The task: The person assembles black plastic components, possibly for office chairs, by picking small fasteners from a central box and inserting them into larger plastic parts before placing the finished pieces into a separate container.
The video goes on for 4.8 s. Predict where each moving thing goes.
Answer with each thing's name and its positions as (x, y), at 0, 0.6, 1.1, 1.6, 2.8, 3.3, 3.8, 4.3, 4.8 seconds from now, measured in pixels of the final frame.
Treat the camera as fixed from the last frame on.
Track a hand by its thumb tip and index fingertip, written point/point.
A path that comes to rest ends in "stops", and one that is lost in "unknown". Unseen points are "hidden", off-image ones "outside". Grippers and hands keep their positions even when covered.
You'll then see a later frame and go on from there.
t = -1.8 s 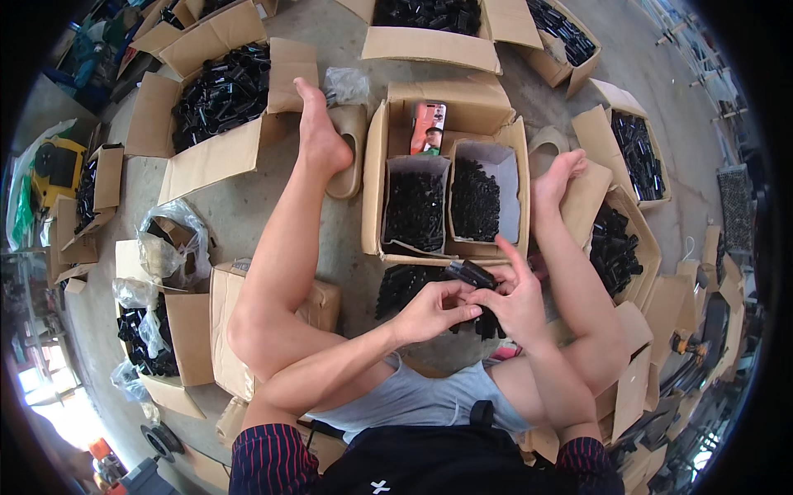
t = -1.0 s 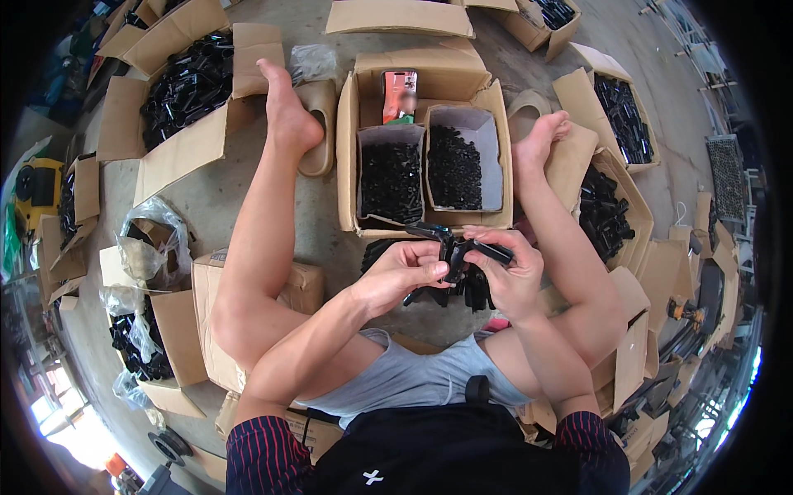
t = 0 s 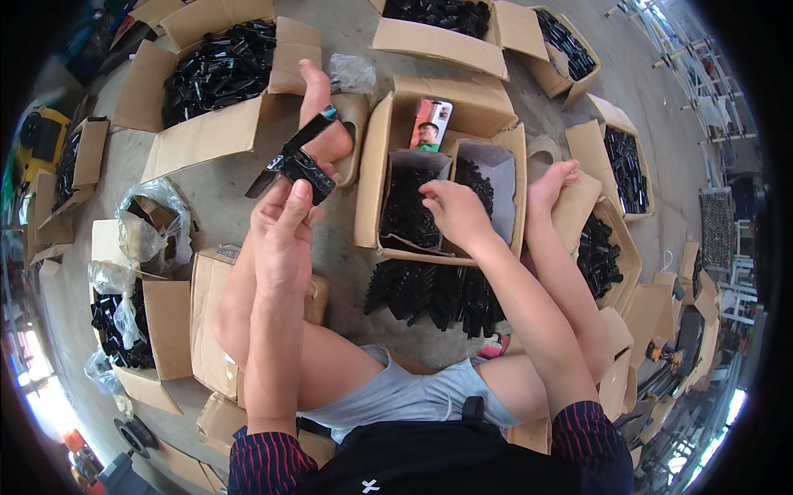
black metal pipe joint assembly: (299, 161) (322, 167) (295, 167) (314, 171) (383, 181) (397, 198) (407, 211) (400, 205) (400, 200)
left hand: (317, 204)/(321, 191) (328, 212)/(332, 200) (309, 209)/(314, 196) (319, 198)/(323, 185) (361, 199)/(379, 182) (304, 78)/(356, 74) (307, 49)/(366, 48) (329, 69)/(374, 75) (382, 216)/(386, 199)
right hand: (430, 200)/(427, 191) (432, 216)/(431, 215) (406, 192)/(399, 184) (399, 198)/(394, 188) (424, 201)/(425, 187) (430, 209)/(432, 197) (430, 216)/(433, 207) (417, 229)/(421, 214) (395, 206)/(390, 200)

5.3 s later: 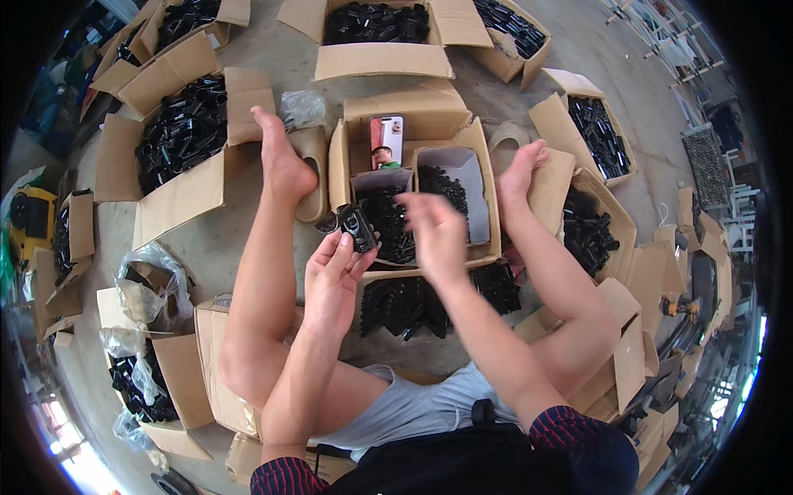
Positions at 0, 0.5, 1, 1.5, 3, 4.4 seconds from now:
black metal pipe joint assembly: (357, 228) (352, 224) (360, 217) (358, 215) (365, 217) (374, 217)
left hand: (336, 229)/(345, 225) (354, 234)/(353, 222) (364, 244)/(358, 231) (370, 246)/(360, 234) (380, 250)/(360, 239) (387, 248)/(366, 236)
right hand: (410, 202)/(402, 201) (437, 211)/(427, 204) (384, 221)/(384, 209) (376, 220)/(378, 216) (381, 224)/(386, 219) (389, 224)/(389, 215)

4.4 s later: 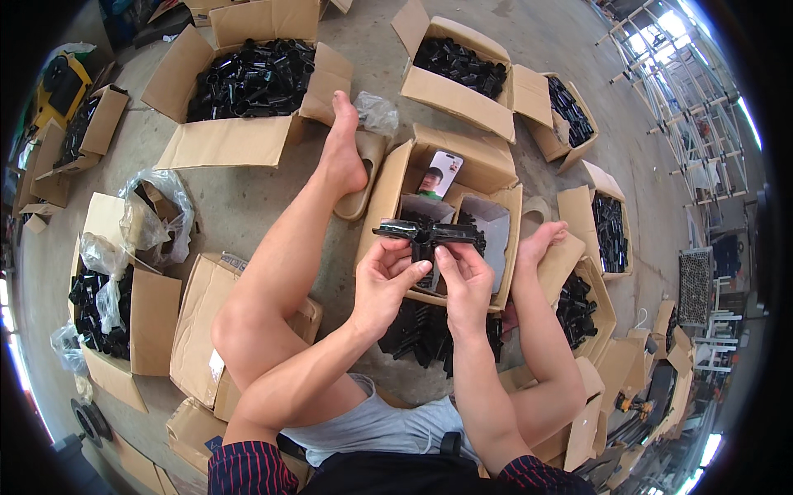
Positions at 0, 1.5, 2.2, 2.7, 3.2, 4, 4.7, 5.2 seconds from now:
black metal pipe joint assembly: (425, 235) (415, 233) (421, 249) (450, 292) (421, 272) (436, 285) (441, 306) (381, 260)
black metal clamp half: hidden hidden hidden hidden hidden (485, 342) (445, 338) hidden
left hand: (425, 267)/(409, 249) (412, 261)/(397, 247) (416, 279)/(406, 259) (440, 312)/(439, 286) (424, 287)/(431, 263) (442, 303)/(449, 277) (434, 316)/(447, 292) (398, 285)/(403, 256)
right hand: (439, 246)/(440, 239) (429, 248)/(428, 246) (433, 266)/(433, 258) (460, 312)/(474, 294) (454, 347)/(473, 332) (490, 364)/(483, 352) (464, 336)/(451, 319) (473, 292)/(464, 283)

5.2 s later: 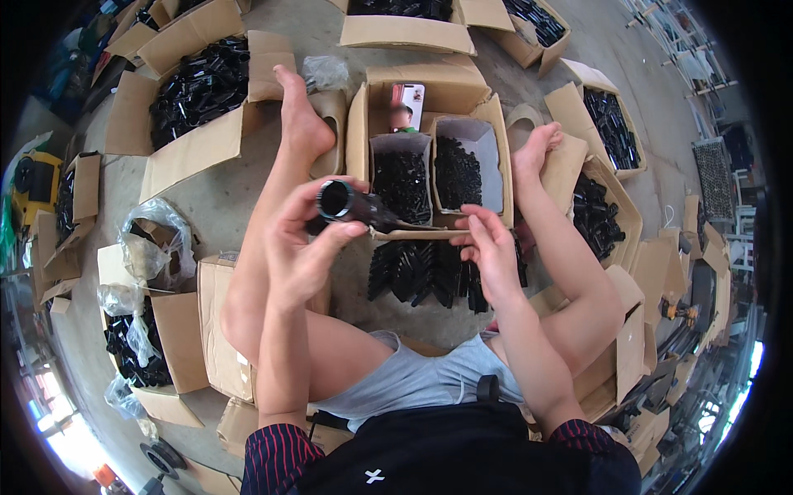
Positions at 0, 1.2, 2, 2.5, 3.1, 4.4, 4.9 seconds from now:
black metal pipe joint assembly: (347, 207) (326, 196) (370, 203) (376, 199) (402, 209) stops
left hand: (369, 227)/(373, 197) (343, 211)/(326, 174) (375, 210)/(375, 180) (380, 211)/(378, 184) (388, 203)/(384, 190) (383, 209)/(396, 204) (384, 206)/(390, 200)
right hand: (471, 216)/(460, 209) (403, 165)/(402, 157) (403, 204)/(405, 193) (396, 215)/(400, 205) (404, 213)/(406, 196) (440, 171)/(441, 166) (451, 186)/(446, 177)

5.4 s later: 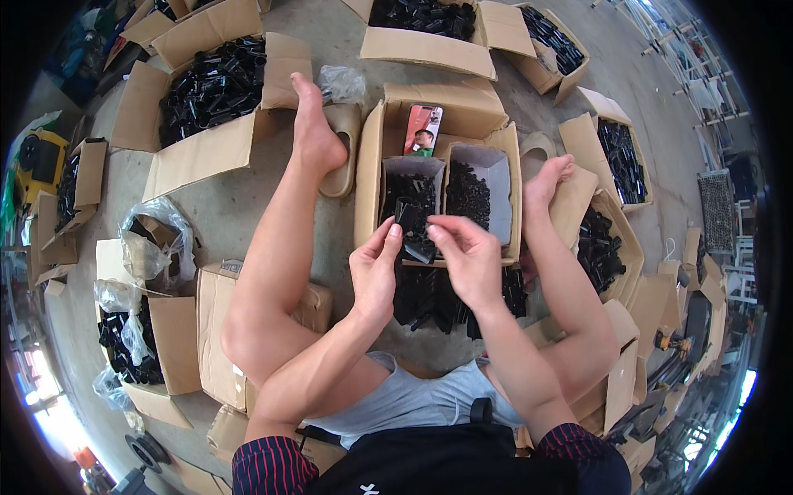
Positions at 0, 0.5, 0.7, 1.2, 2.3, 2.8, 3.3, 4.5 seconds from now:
black metal pipe joint assembly: (411, 223) (408, 218) (407, 215) (411, 212) (408, 209) (407, 209) (412, 210) (454, 229)
right hand: (436, 229)/(434, 218) (418, 236)/(421, 226) (418, 234)/(422, 226) (417, 234)/(423, 232) (418, 229)/(426, 226) (416, 229)/(424, 226) (418, 236)/(420, 229) (475, 229)/(483, 206)

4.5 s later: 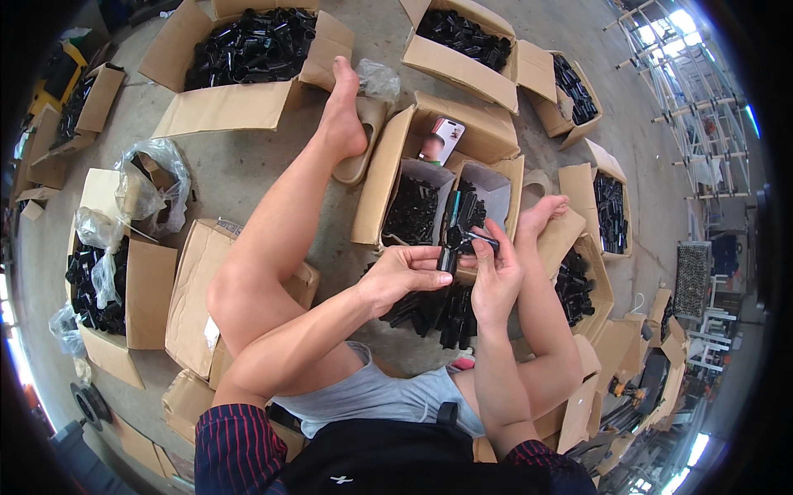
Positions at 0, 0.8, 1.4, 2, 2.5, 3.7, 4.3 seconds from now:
black metal pipe joint assembly: (458, 235) (433, 204) (363, 175) (385, 192) (399, 213) (405, 228) (406, 229)
left hand: (450, 279)/(455, 260) (415, 245)/(409, 215) (329, 213)/(329, 179) (354, 222)/(357, 201) (376, 236)/(376, 223) (393, 243)/(398, 220) (400, 243)/(407, 217)
right hand: (479, 239)/(488, 220) (495, 230)/(496, 215) (425, 201)/(426, 197) (427, 202)/(429, 193) (440, 197)/(448, 188) (409, 233)/(410, 221) (412, 234)/(414, 226)

